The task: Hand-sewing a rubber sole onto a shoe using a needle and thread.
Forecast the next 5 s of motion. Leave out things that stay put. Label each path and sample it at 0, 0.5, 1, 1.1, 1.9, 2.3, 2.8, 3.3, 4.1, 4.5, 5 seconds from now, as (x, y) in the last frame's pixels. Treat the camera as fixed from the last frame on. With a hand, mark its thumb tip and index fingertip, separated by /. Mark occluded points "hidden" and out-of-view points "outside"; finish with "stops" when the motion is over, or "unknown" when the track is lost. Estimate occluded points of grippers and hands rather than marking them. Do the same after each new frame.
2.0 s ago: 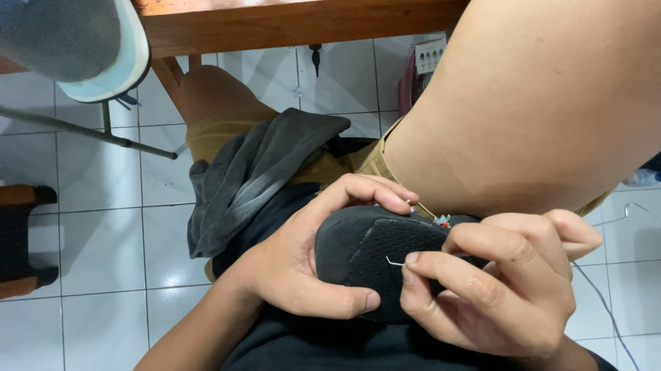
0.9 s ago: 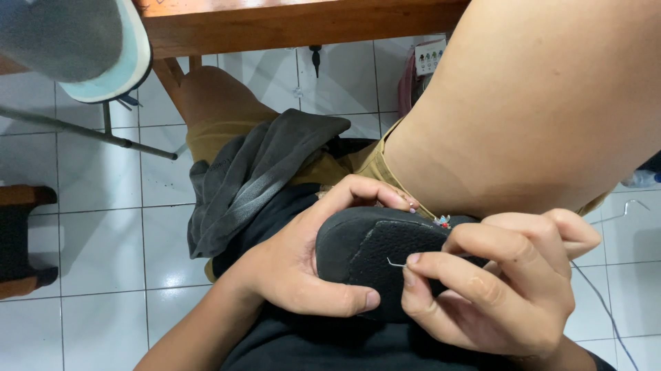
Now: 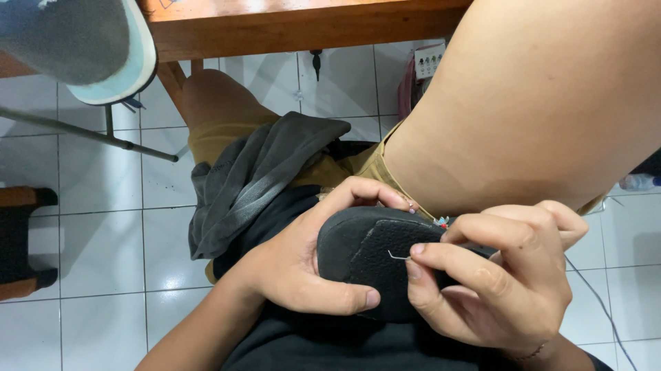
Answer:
left hand: (375, 300)/(400, 207) (376, 299)/(399, 208) (377, 298)/(402, 208) (378, 299)/(401, 208) (382, 293)/(402, 208) (383, 289)/(402, 208) (383, 287)/(402, 207) stops

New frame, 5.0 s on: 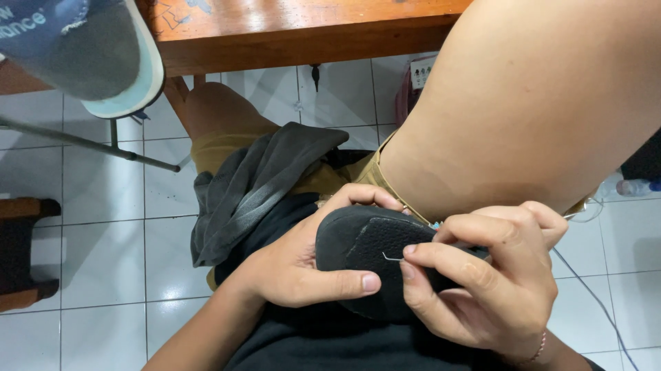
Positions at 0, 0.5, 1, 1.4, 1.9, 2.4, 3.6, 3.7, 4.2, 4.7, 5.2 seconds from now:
black rubber-soled sandal: (377, 254) (399, 253) (375, 229) (371, 225) (377, 244) (396, 243) (404, 240) stops
white sewing thread: (399, 260) (454, 255) (420, 252) (417, 256) (427, 257) (453, 249) (449, 238) (449, 237) (449, 236) (450, 233) (449, 242)
left hand: (375, 284)/(395, 210) (348, 222)/(380, 184) (310, 174)/(327, 152) (314, 174)/(311, 127) (314, 205)/(289, 168) (358, 216)/(338, 145) (389, 235)/(356, 150) stops
right hand: (408, 256)/(414, 250) (463, 244)/(475, 240) (431, 243)/(436, 242) (431, 247)/(432, 248) (439, 250)/(439, 249) (482, 240)/(469, 242) (477, 238)/(464, 231) (479, 239)/(463, 230) (479, 237)/(462, 231) (478, 235)/(462, 227) (481, 233)/(465, 235)

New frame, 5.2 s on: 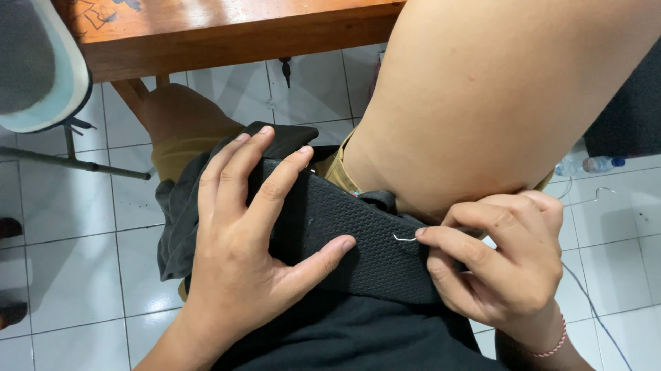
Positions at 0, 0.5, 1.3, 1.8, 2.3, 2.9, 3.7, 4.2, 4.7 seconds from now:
white sewing thread: (410, 240) (408, 239) (408, 239) (407, 241) (408, 239) (407, 240) (408, 237) (407, 239) (393, 247)
left hand: (349, 236)/(306, 155) (349, 236)/(306, 155) (349, 236)/(306, 156) (349, 236)/(306, 156) (348, 234)/(305, 154) (348, 236)/(305, 155) (349, 236)/(306, 156) (349, 236)/(306, 156) (329, 221)/(285, 145)
right hand: (440, 229)/(425, 232) (437, 234)/(423, 234) (436, 234)/(419, 231) (438, 227)/(420, 234) (438, 226)/(420, 233) (438, 231)/(420, 233) (434, 231)/(420, 229) (437, 232)/(419, 231) (421, 239)/(404, 238)

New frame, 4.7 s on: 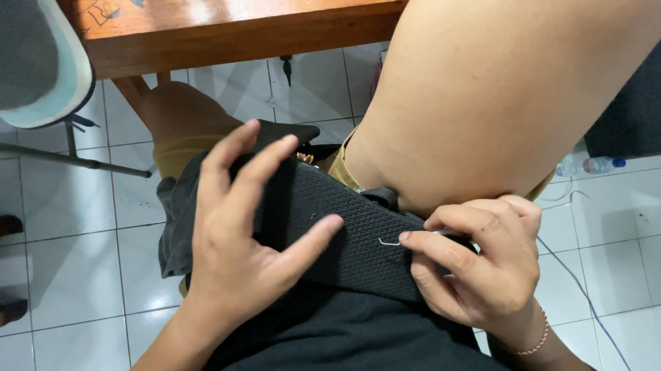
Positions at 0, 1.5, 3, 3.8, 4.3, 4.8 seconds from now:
black rubber-soled sandal: (359, 238) (284, 265) (351, 255) stops
white sewing thread: (396, 244) (593, 301) (373, 232) (397, 226) (400, 217) (393, 232)
left hand: (331, 218)/(288, 141) (225, 264)/(177, 212) (326, 233)/(328, 185) stops
right hand: (423, 236)/(406, 235) (510, 288)/(574, 305) (412, 222)/(386, 229) (427, 219)/(413, 221) (427, 210)/(414, 216) (421, 225)/(410, 225)

